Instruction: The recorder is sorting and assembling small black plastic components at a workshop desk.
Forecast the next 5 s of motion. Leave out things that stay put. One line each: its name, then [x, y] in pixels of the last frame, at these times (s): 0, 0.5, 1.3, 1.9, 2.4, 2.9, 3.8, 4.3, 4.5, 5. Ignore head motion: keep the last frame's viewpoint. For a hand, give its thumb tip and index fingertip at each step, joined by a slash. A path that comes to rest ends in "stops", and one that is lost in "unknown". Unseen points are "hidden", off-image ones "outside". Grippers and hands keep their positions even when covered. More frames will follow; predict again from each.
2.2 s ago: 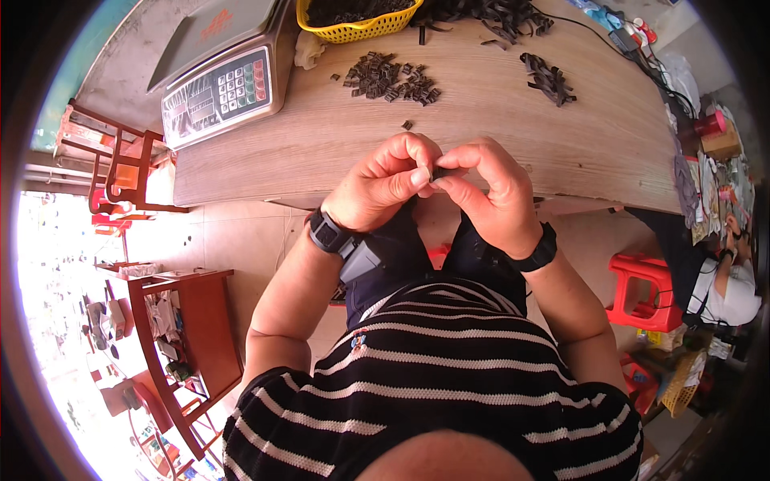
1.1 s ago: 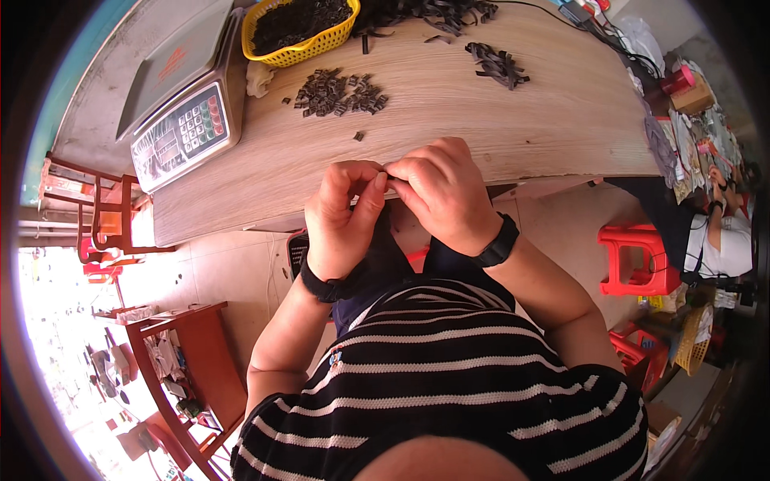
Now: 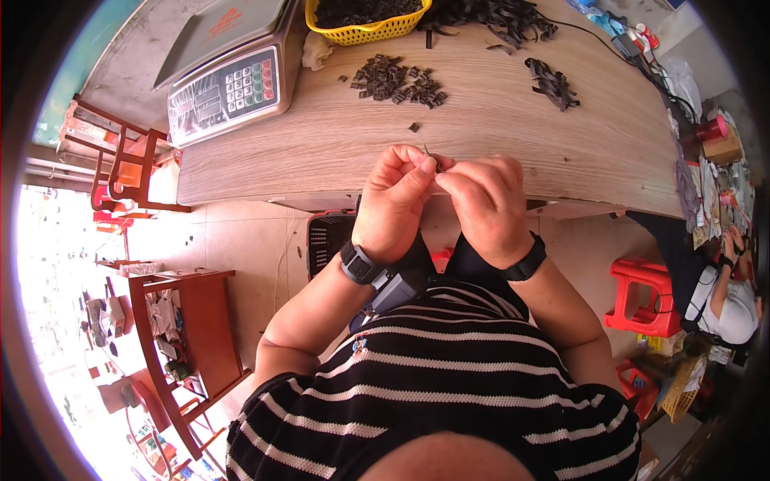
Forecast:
black strap with slider buckle: [431, 161] [446, 157] [435, 163] [436, 188] [410, 206] [418, 202] [423, 215] hidden hidden hidden
left hand: [425, 165]/[423, 160] [426, 169]/[435, 158] [425, 170]/[426, 165] [425, 200]/[421, 195] [399, 214]/[395, 209] [406, 211]/[403, 202] [411, 222]/[411, 215] [341, 237]/[341, 234] [327, 229]/[328, 229] [321, 252]/[316, 247]
right hand: [450, 191]/[440, 178] [449, 187]/[438, 166] [461, 168]/[465, 153] [456, 181]/[461, 165] unknown

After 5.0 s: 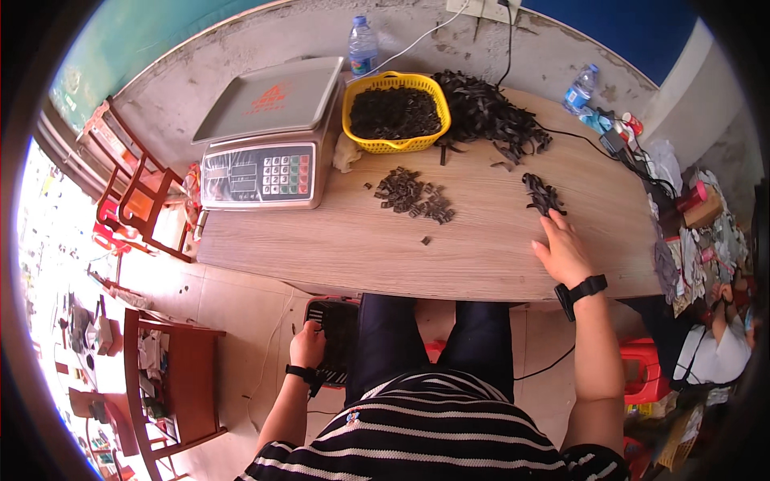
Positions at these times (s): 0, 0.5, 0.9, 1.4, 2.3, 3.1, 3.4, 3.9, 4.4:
small black plastic buckle: [426, 240] [426, 240] [431, 240] hidden hidden hidden [445, 241] [446, 249] [452, 252]
short black strap: hidden hidden [515, 213] [506, 224] [504, 231] [468, 246] [457, 240] [458, 249] [460, 252]
left hand: [321, 332]/[317, 328] [374, 313]/[377, 297] [428, 286]/[427, 248] [421, 277]/[432, 250] [424, 253]/[428, 241] [433, 277]/[437, 268] [433, 242]/[437, 238] [441, 260]/[441, 230] [439, 272]/[472, 233]
right hand: [537, 244]/[546, 218] [531, 252]/[538, 223] [517, 260]/[520, 230] [522, 237]/[520, 229] [512, 237]/[513, 232] [471, 254]/[476, 251] [459, 248]/[459, 248] [463, 250]/[461, 254] [453, 263]/[452, 268]

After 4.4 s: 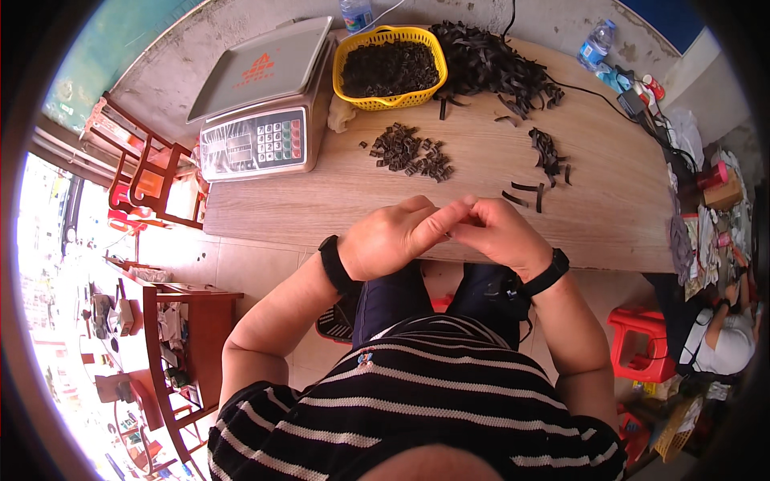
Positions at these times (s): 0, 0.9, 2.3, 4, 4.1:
left hand: [433, 236]/[464, 198] [445, 234]/[450, 170] [436, 216]/[447, 207] [446, 221]/[446, 215] [444, 220]/[446, 215]
right hand: [448, 227]/[448, 231] [457, 225]/[465, 219] [454, 225]/[461, 215] [464, 226]/[467, 215] [464, 226]/[466, 215]

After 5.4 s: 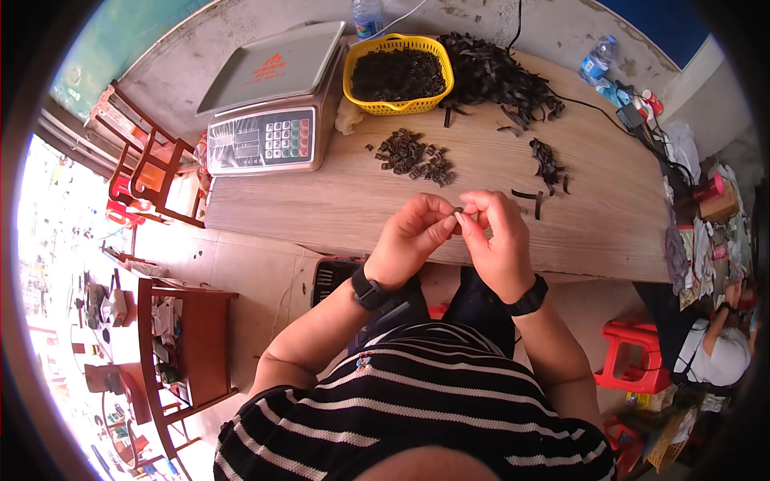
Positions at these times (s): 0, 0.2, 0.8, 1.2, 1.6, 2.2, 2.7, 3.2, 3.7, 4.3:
short black strap: [513, 204] [513, 204] [513, 204] [477, 223] [476, 229] [479, 229] [469, 235] [458, 262] [448, 214] [439, 215]
small black plastic buckle: hidden hidden hidden hidden hidden [410, 202] [422, 232] [423, 224] [423, 214] [437, 218]
left hand: [448, 221]/[452, 211] [446, 223]/[451, 211] [362, 271]/[364, 262] [320, 299]/[321, 292] [385, 254]/[387, 227] [414, 241]/[409, 206] [414, 258]/[415, 229] [417, 258]/[422, 249] [413, 202]/[416, 208] [434, 218]/[432, 214]
right hand: [462, 216]/[463, 203] [480, 214]/[484, 194] [525, 225]/[528, 202] [472, 259]/[485, 226] [467, 263]/[478, 230] [467, 265]/[476, 230] [467, 269]/[473, 236] [463, 265]/[463, 260] [453, 218]/[452, 216] [442, 227]/[445, 220]

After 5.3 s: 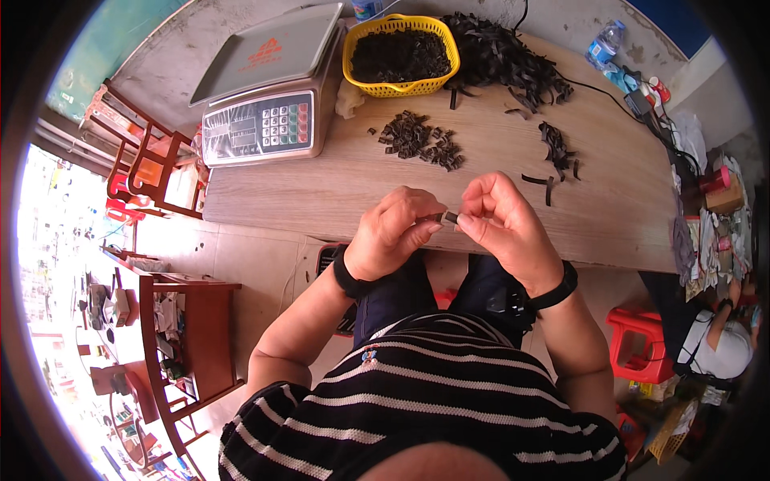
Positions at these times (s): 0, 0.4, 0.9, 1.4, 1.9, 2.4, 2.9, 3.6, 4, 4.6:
short black strap: [451, 218] [446, 229] [445, 221] [460, 218] [454, 223] [464, 229] [458, 227] [452, 223] [448, 208] [447, 208]
small black plastic buckle: [443, 218] [440, 228] [443, 222] [450, 216] [442, 223] [456, 227] [451, 223] [443, 211] [438, 206] [444, 210]
left hand: [437, 227]/[437, 210] [438, 240]/[441, 222] [436, 224]/[444, 211] [418, 210]/[428, 185] [429, 221]/[436, 214] [444, 226]/[446, 220] [443, 226]/[436, 210] [432, 215]/[432, 210] [418, 200]/[425, 203] [437, 216]/[437, 210]
right hand: [463, 217]/[467, 199] [456, 232]/[458, 207] [449, 227]/[457, 209] [451, 222]/[456, 209] [443, 232]/[452, 214] [450, 236]/[459, 220] [458, 232]/[456, 219] [457, 222]/[454, 212] [450, 220]/[459, 208] [458, 217]/[457, 214]

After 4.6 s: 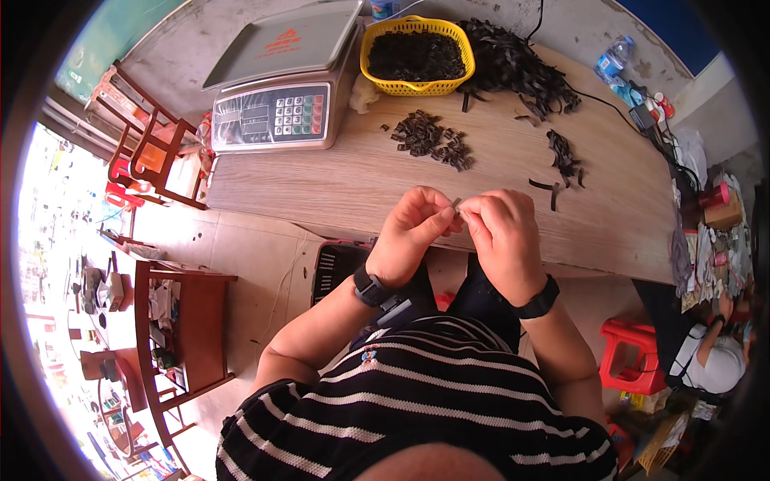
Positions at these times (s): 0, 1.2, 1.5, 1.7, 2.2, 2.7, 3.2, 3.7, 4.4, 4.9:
short black strap: [541, 185] [518, 190] [496, 217] [493, 216] [490, 215] [491, 216] [473, 249] [454, 213] [468, 217] [461, 222]
small black plastic buckle: hidden hidden hidden hidden [428, 188] [422, 198] [418, 222] [451, 212] [458, 213] [456, 219]
left hand: [448, 213]/[447, 208] [331, 279]/[332, 275] [348, 275]/[348, 266] [396, 218]/[398, 185] [417, 221]/[420, 181] [412, 238]/[419, 201] [409, 231]/[412, 222] [443, 221]/[450, 207] [453, 223]/[456, 212] [449, 233]/[452, 217]
right hand: [469, 215]/[468, 212] [510, 230]/[522, 198] [486, 261]/[497, 220] [485, 258]/[496, 218] [487, 257]/[494, 218] [487, 259]/[495, 218] [476, 251]/[478, 247] [460, 219]/[458, 216] [478, 218]/[476, 216] [470, 225]/[473, 219]

